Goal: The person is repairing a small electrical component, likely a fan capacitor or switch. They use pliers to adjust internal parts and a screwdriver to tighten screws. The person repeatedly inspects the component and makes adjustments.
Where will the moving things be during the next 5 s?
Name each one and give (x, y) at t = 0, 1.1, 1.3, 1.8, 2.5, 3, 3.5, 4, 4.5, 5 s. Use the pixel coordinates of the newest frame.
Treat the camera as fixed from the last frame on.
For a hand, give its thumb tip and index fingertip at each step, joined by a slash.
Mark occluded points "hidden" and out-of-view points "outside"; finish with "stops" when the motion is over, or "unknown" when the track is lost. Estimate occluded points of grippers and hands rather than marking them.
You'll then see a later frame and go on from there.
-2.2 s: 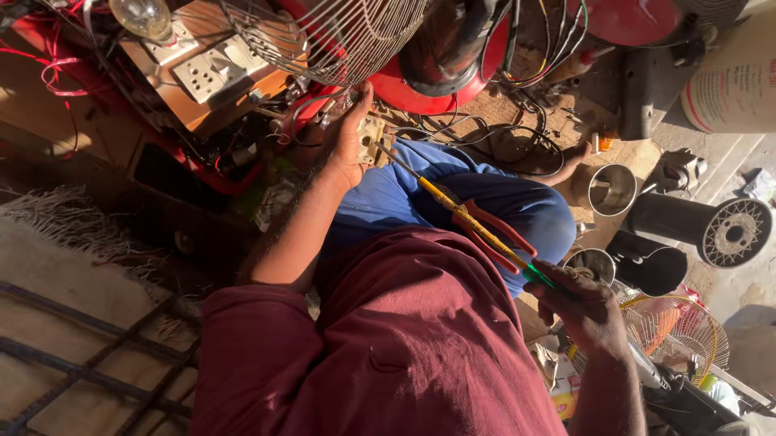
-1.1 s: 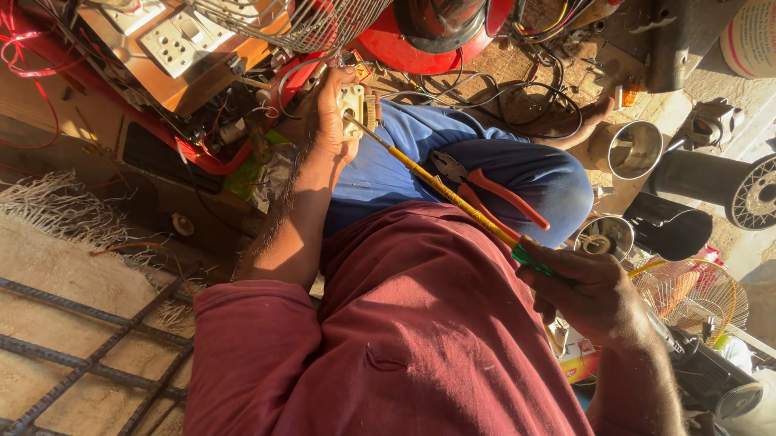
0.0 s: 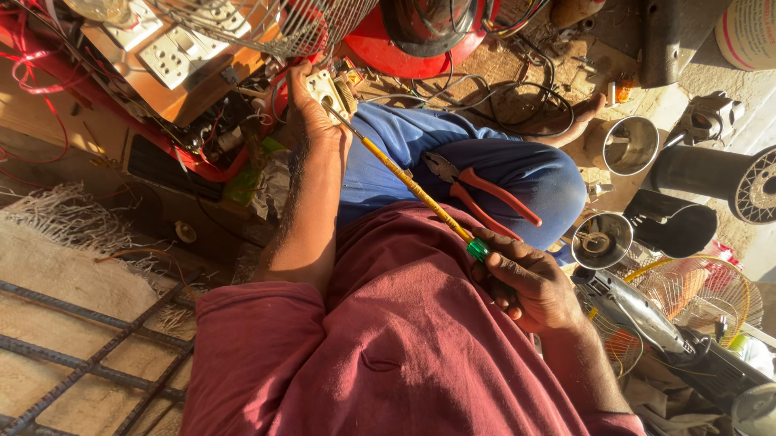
cream plastic fan gearbox: (329, 94) (346, 71) (343, 87) (340, 84) (322, 83) (320, 87) (332, 80) (352, 73) (359, 75) (363, 80)
green-handled screwdriver with yellow shaft: (422, 194) (452, 179) (447, 191) (452, 191) (433, 193) (431, 197) (441, 194) (480, 200) (477, 192) (478, 181)
left hand: (292, 41)/(320, 41) (306, 39)/(329, 37) (313, 42)/(327, 38) (306, 43)/(326, 37) (294, 47)/(310, 36) (298, 42)/(310, 37) (284, 31)/(315, 26) (327, 40)/(334, 32) (356, 51)/(343, 38) (345, 60)/(341, 32)
right hand: (497, 255)/(480, 232) (501, 256)/(501, 215) (503, 261)/(500, 223) (513, 264)/(512, 227) (494, 270)/(490, 234) (506, 262)/(489, 239) (516, 258)/(502, 236) (544, 276)/(538, 244) (535, 267)/(534, 236) (532, 267)/(536, 235)

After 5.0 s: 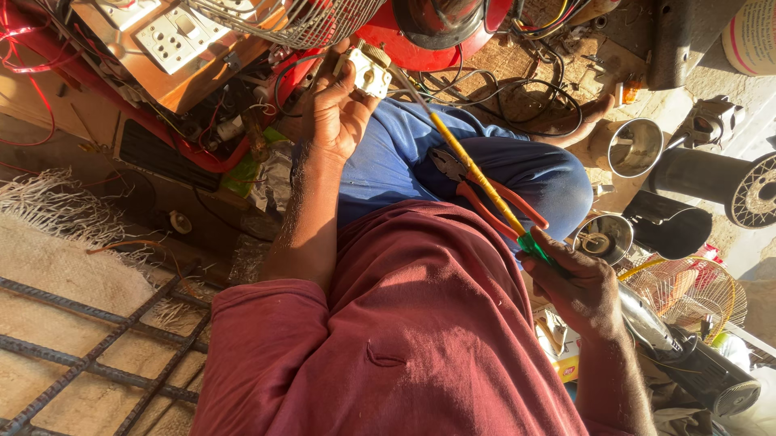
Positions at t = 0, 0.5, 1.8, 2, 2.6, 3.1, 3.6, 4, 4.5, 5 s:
cream plastic fan gearbox: (369, 71) (372, 73) (379, 94) (379, 93) (368, 96) (376, 97) (375, 95) (375, 94) (374, 84) (392, 89)
green-handled screwdriver with yellow shaft: (480, 178) (489, 188) (481, 201) (471, 198) (445, 187) (465, 197) (459, 192) (456, 193) (509, 194) (524, 154)
left hand: (351, 50)/(347, 20) (347, 23)/(365, 34) (374, 39)/(385, 46) (372, 37)/(385, 43) (350, 37)/(369, 51) (365, 35)/(378, 51) (368, 30)/(379, 48) (366, 33)/(378, 48) (345, 26)/(385, 42) (366, 41)/(404, 64)
right hand: (531, 266)/(535, 233) (543, 273)/(544, 241) (542, 280)/(542, 247) (539, 274)/(532, 244) (500, 260)/(494, 236) (522, 263)/(512, 241) (524, 254)/(512, 238) (524, 250)/(506, 245) (561, 267)/(547, 248) (543, 222)/(551, 197)

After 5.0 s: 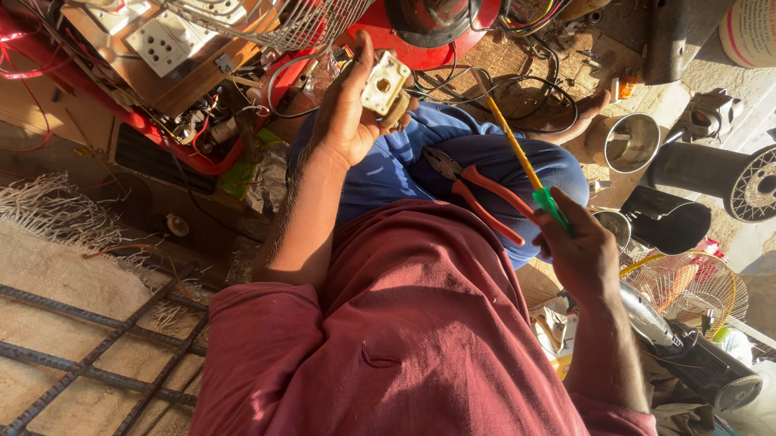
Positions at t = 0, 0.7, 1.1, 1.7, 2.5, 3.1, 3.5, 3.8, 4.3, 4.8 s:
cream plastic fan gearbox: (387, 87) (457, 136) (457, 142) (460, 165) (450, 148) (434, 121) (448, 105) (435, 97) (441, 104) (448, 91)
green-handled screwdriver with yellow shaft: (519, 151) (503, 177) stops
red-handled pliers: (477, 187) (477, 187) (477, 187) (477, 187) (477, 187) (501, 232) (562, 262) (503, 200) (504, 201) (510, 218)
left hand: (359, 40)/(398, 62) (440, 74)/(449, 104) (453, 83)/(472, 68) (456, 106)/(459, 120) (424, 90)/(452, 124) (446, 172)/(447, 81) (446, 150)/(473, 57) (423, 139)/(467, 56) (425, 135)/(481, 61) (428, 143)/(485, 55)
right hand: (540, 219)/(549, 193) (468, 155)/(493, 89) (455, 155)/(465, 138) (467, 154)/(467, 142) (523, 177)/(533, 169) (515, 254)/(512, 256) (553, 301)/(538, 283) (491, 253)/(486, 228) (489, 252)/(491, 241) (518, 252)/(493, 264)

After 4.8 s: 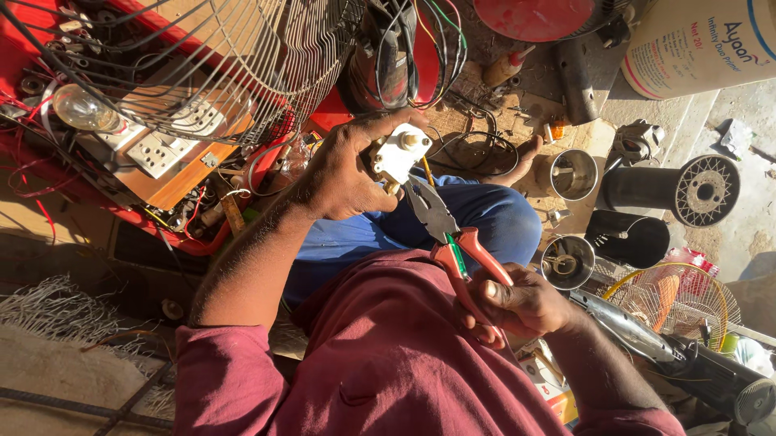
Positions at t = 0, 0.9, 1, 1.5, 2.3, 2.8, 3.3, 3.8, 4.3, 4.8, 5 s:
cream plastic fan gearbox: (400, 154) (399, 165) (399, 167) (398, 155) (417, 152) (417, 142) (413, 137) (409, 135) (419, 138) (426, 152) (420, 145)
red-handled pliers: (455, 248) (467, 235) (464, 236) (483, 231) (465, 236) (465, 241) (468, 239) (469, 236) (473, 242) (487, 229) (487, 236)
left hand: (393, 199)/(424, 122) (391, 188)/(424, 127) (391, 183)/(427, 126) (403, 209)/(406, 105) (414, 188)/(409, 106) (456, 159)/(433, 117) (455, 146)/(430, 116) (449, 137)/(425, 111) (457, 142)/(437, 117) (432, 100)/(443, 127) (413, 92)/(432, 122)
right hand: (496, 285)/(476, 301) (485, 299)/(471, 283) (478, 302)/(459, 287) (485, 285)/(481, 253) (463, 294)/(463, 281) (476, 310)/(466, 299) (476, 307)/(467, 297) (478, 297)/(471, 291) (476, 301)/(468, 295) (494, 289)/(482, 278) (485, 302)/(481, 288)

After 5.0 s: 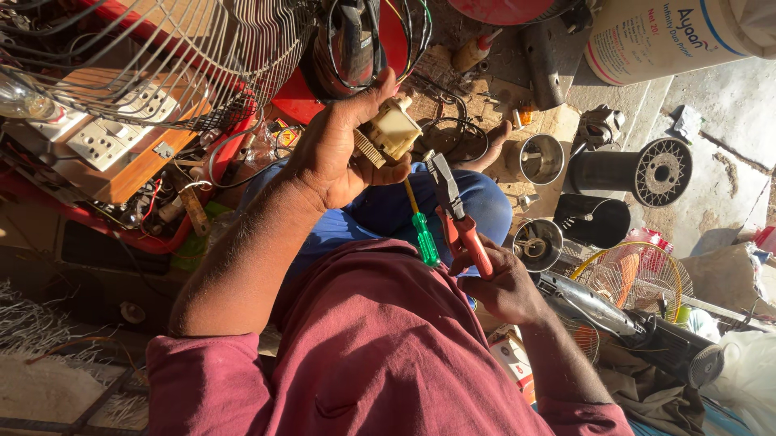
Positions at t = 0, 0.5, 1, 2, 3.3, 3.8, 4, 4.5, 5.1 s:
cream plastic fan gearbox: (390, 132) (381, 133) (394, 142) (387, 147) (435, 165) outside outside outside outside
red-handled pliers: (460, 223) (455, 218) (454, 229) (444, 228) (455, 246) stops
left hand: (380, 77)/(401, 108) (370, 83)/(389, 106) (389, 95)/(406, 125) (361, 116)/(388, 131) (410, 161)/(428, 127) outside outside outside outside
right hand: (460, 288)/(455, 274) (455, 279)/(452, 249) (454, 288)/(446, 268) (465, 300)/(447, 250) (434, 214)/(462, 108) outside outside (428, 2)/outside (407, 12)/outside

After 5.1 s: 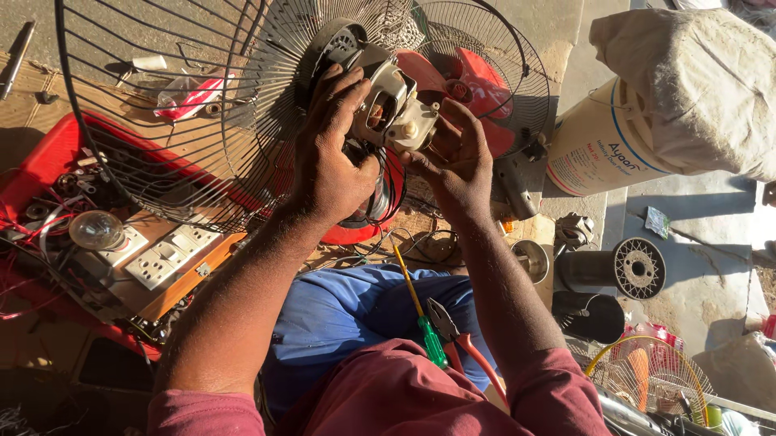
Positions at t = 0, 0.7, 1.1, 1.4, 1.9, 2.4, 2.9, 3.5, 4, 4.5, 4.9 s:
cream plastic fan gearbox: (411, 124) (500, 195) (495, 185) (456, 204) (381, 260) (388, 228) (392, 232) (396, 246) (385, 240) (384, 238) (399, 236)
red-handled pliers: (460, 346) (460, 346) (460, 346) (460, 346) (460, 346) (467, 339) (502, 298) (471, 318) (469, 312) (503, 304) (465, 316)
left hand: (369, 149)/(367, 83) (354, 147)/(358, 78) (352, 145)/(351, 74) (354, 204)/(356, 181) (362, 228)/(396, 243) (376, 231)/(382, 221) (401, 249)/(393, 210) (404, 267)/(396, 210) (367, 215)/(398, 230) (370, 210)/(402, 233) (401, 234)/(404, 232)
right hand: (404, 157)/(441, 105) (543, 214)/(497, 160) (535, 190)/(490, 152) (499, 209)/(458, 180) (452, 261)/(449, 255) (480, 376)/(472, 376) (480, 353)/(467, 332) (458, 354)/(449, 328) (473, 369)/(457, 339) (495, 354)/(476, 359) (481, 373)/(468, 357)

